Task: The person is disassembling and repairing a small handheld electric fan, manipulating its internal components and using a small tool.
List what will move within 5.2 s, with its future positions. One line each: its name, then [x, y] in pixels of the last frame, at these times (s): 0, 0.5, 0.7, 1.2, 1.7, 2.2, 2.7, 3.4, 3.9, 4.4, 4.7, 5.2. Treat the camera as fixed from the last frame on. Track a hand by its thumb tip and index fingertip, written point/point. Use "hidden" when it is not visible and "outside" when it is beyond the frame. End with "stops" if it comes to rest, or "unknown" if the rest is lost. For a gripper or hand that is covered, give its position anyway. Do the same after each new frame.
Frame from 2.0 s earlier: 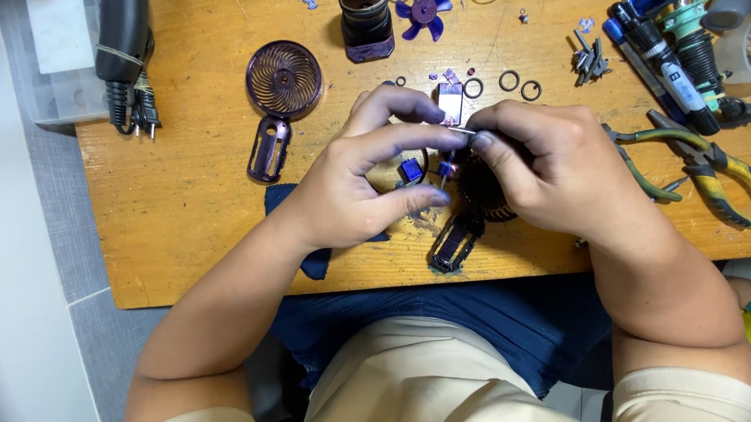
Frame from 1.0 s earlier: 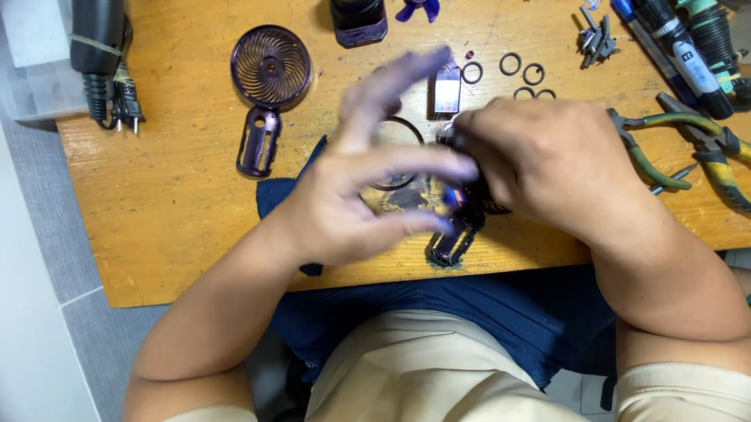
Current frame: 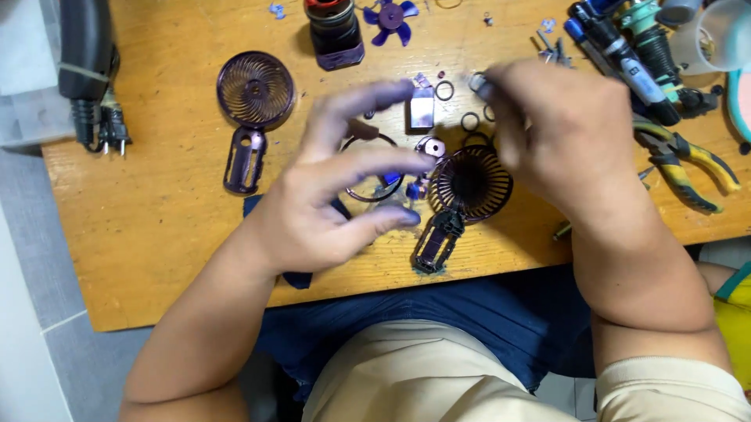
small motor rotor with shaft: [415, 190] [419, 170] [420, 194] [425, 167] [416, 156] [429, 174] [420, 154] [420, 150] [408, 178] [397, 129] [414, 159] [420, 194]
small metal nail clipper: [486, 86] [541, 91] [480, 106] [521, 93] [448, 231] [469, 95] [520, 84] [491, 121] [441, 131] [448, 192] [473, 99] [440, 206]
dark purple fan housing half with grille and handle: [460, 204] [460, 204] [460, 204] [460, 204] [467, 278] hidden hidden hidden hidden hidden hidden hidden
coil of thin copper wire: [489, 129] [539, 73] [532, 71] [516, 68] [431, 236] [449, 89] [515, 68] [483, 109] [425, 128] [425, 188] [461, 89] [460, 106]
left hand: [414, 212]/[425, 167] [417, 192]/[432, 150] [420, 220]/[429, 168] [423, 188]/[432, 143] [420, 181]/[421, 129] [429, 197]/[438, 146] [422, 180]/[427, 129] [423, 178]/[426, 126] [409, 212]/[411, 148] [406, 165]/[395, 99] [422, 187]/[412, 128] [417, 225]/[428, 168]
right hand: [498, 91]/[488, 83] [552, 78]/[535, 91] [496, 116]/[479, 98] [530, 78]/[516, 87] [462, 233]/[439, 228] [471, 98]/[465, 86] [527, 81]/[506, 79] [507, 106]/[488, 114] [457, 133]/[455, 132] [458, 189]/[442, 184] [483, 101]/[475, 99] [446, 218]/[442, 218]

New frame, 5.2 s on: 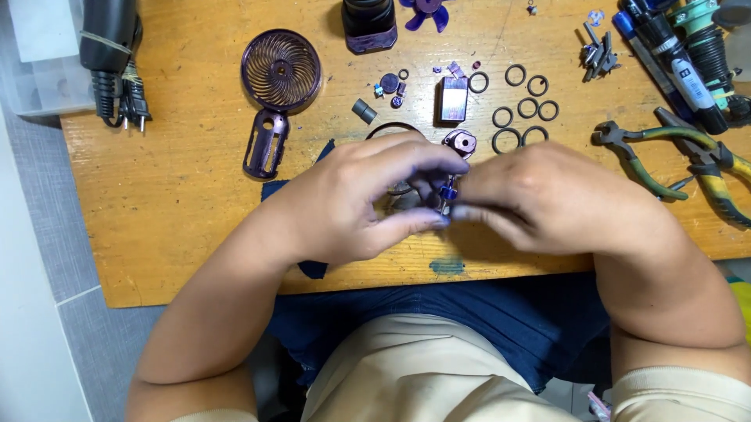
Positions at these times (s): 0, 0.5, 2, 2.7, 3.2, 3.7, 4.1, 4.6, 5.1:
small motor rotor with shaft: [448, 192] [440, 154] [441, 144] [420, 119] [449, 163] [443, 155] [449, 154] [456, 178] [453, 172]
small metal nail clipper: [462, 204] [503, 136] [468, 126] [452, 191] [505, 111] [466, 190] [509, 184] [475, 132] [518, 219]
coil of thin copper wire: [496, 102] [494, 120] hidden [429, 186] [482, 104] [485, 148] [487, 186] [489, 202] [492, 219]
left hand: [442, 224]/[458, 166] [444, 190]/[438, 119] [441, 162]/[439, 115] [423, 146]/[425, 95] [456, 190]/[453, 134] [441, 180]/[449, 125] [444, 179]/[459, 130] [454, 203]/[465, 153] [449, 200]/[465, 144]
right hand: [468, 218]/[464, 217] [514, 134]/[498, 142] [469, 135]/[473, 118] [457, 201]/[460, 182] [506, 119]/[511, 97] [469, 194]/[456, 178] [506, 187]/[493, 170] [484, 131]/[473, 123] [530, 228]/[507, 212]

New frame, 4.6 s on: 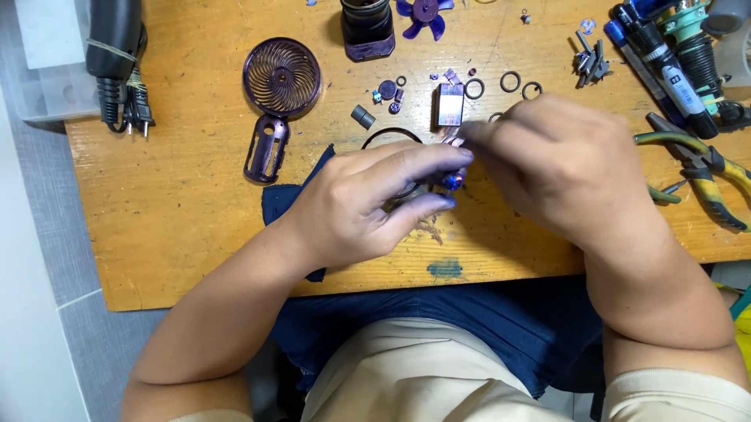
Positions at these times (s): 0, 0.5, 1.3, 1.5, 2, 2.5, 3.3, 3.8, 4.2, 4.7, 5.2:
small motor rotor with shaft: [452, 179] [449, 175] [442, 169] [430, 148] [455, 188] [421, 135] [442, 168] [454, 192] [453, 191] [441, 165] [432, 165]
small metal nail clipper: [472, 136] [512, 220] [467, 170] [448, 237] [522, 92] [440, 223] [452, 240] [503, 141] [592, 95] [474, 283] [444, 258]
coil of thin copper wire: [485, 203] [488, 220] [437, 234] [426, 237] [502, 74] [416, 222] [427, 235] [488, 166] [557, 86] [446, 281] [440, 235]
left hand: [450, 204]/[460, 155] [446, 201]/[461, 147] [439, 192]/[448, 143] [429, 178]/[434, 115] [446, 212]/[466, 166] [423, 164]/[428, 101] [439, 190]/[455, 140] [453, 218]/[466, 167] [449, 210]/[468, 168] [440, 190]/[451, 140] [433, 190]/[443, 137]
right hand: [480, 135]/[469, 127] [524, 228]/[502, 213] [472, 165]/[481, 161] [460, 241]/[460, 234] [533, 98]/[537, 92] [460, 219]/[450, 213] [452, 248]/[460, 239] [513, 148]/[512, 148] [596, 93]/[604, 91] [497, 295]/[478, 281] [457, 271]/[460, 264]

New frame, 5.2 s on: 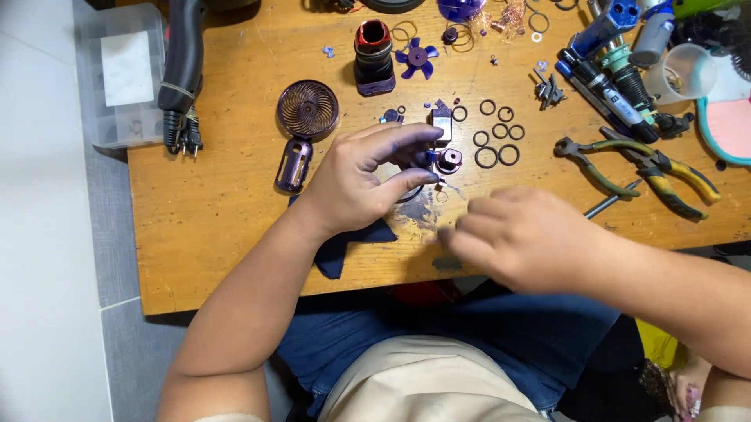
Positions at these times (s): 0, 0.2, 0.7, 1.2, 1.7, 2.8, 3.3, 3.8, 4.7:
small motor rotor with shaft: [431, 156] [437, 162] [428, 150] [432, 148] [433, 157] [444, 169] [446, 173] [441, 165] [436, 154]
small metal nail clipper: [446, 236] [512, 150] [451, 193] [489, 136] [464, 116] hidden hidden [564, 50] [459, 182]
coil of thin copper wire: [441, 215] [438, 208] [434, 194] [471, 129] [445, 110] hidden hidden hidden hidden
left hand: [433, 176]/[437, 133] [437, 183]/[445, 142] [428, 171]/[432, 127] [432, 172]/[435, 123] [435, 182]/[439, 135] [445, 193]/[451, 149] [447, 195]/[452, 152] [441, 189]/[448, 145] [439, 177]/[443, 132]
right hand: [457, 243]/[459, 242] [509, 154]/[505, 153] [469, 191]/[482, 197] [497, 140]/[503, 132] [476, 120]/[477, 102] unknown

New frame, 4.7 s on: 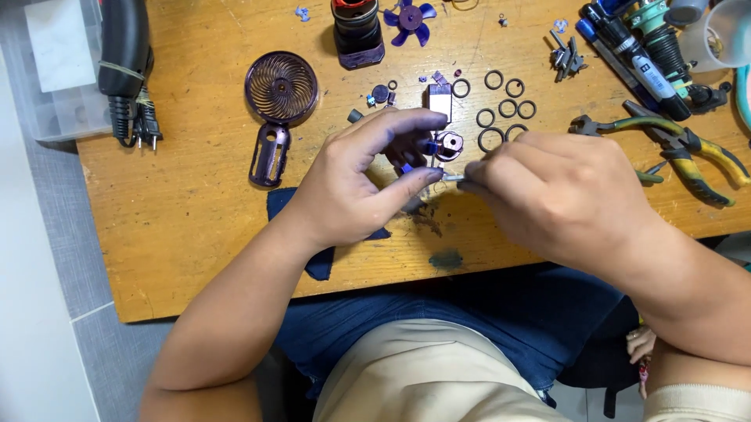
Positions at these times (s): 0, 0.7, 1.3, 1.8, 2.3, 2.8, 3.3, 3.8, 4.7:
small motor rotor with shaft: [433, 148] [429, 145] [419, 128] [417, 124] [420, 126] [432, 147] [413, 129] [403, 123] [417, 139]
small metal nail clipper: [460, 178] [504, 139] [468, 157] [468, 151] [479, 151] [498, 129] [488, 97] [479, 112] [482, 122]
left hand: [436, 175]/[440, 121] [430, 181]/[434, 119] [418, 161]/[422, 102] [418, 156]/[421, 99] [423, 160]/[425, 101] [434, 176]/[438, 120] [419, 158]/[417, 100] [409, 145]/[394, 102] [421, 160]/[413, 118]
right hand: [477, 166]/[490, 174] [494, 153]/[515, 132] [460, 167]/[474, 149] [460, 161]/[474, 146] [473, 150]/[490, 151] [490, 138]/[513, 120] [469, 104]/[468, 113] [453, 123]/[453, 132] [440, 147]/[436, 94]

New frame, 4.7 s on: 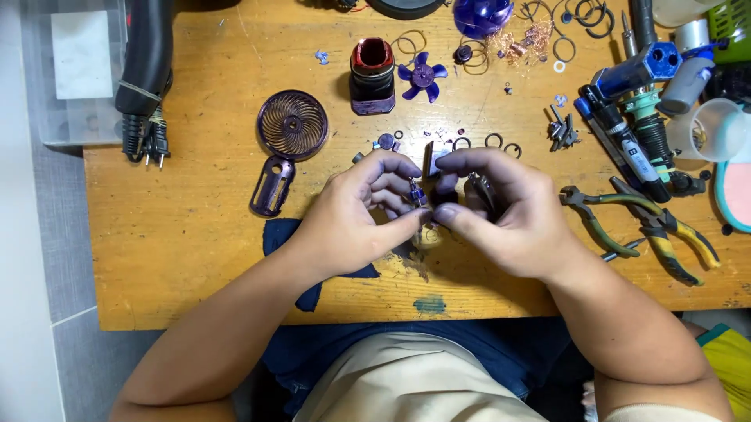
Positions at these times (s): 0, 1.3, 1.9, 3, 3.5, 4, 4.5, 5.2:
small motor rotor with shaft: [418, 195] [415, 214] [389, 209] stops
small metal nail clipper: [481, 191] [465, 199] [457, 209] [461, 200] [445, 196] stops
left hand: [419, 215]/[417, 174] [423, 216]/[428, 200] [416, 206]/[426, 222] [418, 200]/[431, 214] [409, 190]/[423, 203] [416, 196]/[426, 210] [412, 191]/[427, 203] [416, 195]/[428, 206]
right hand: [439, 208]/[441, 158] [438, 197]/[435, 199] [434, 207]/[432, 210] [440, 202]/[433, 192] [450, 200]/[431, 182] [449, 197]/[435, 193] [450, 195]/[435, 184] [454, 195]/[443, 191]

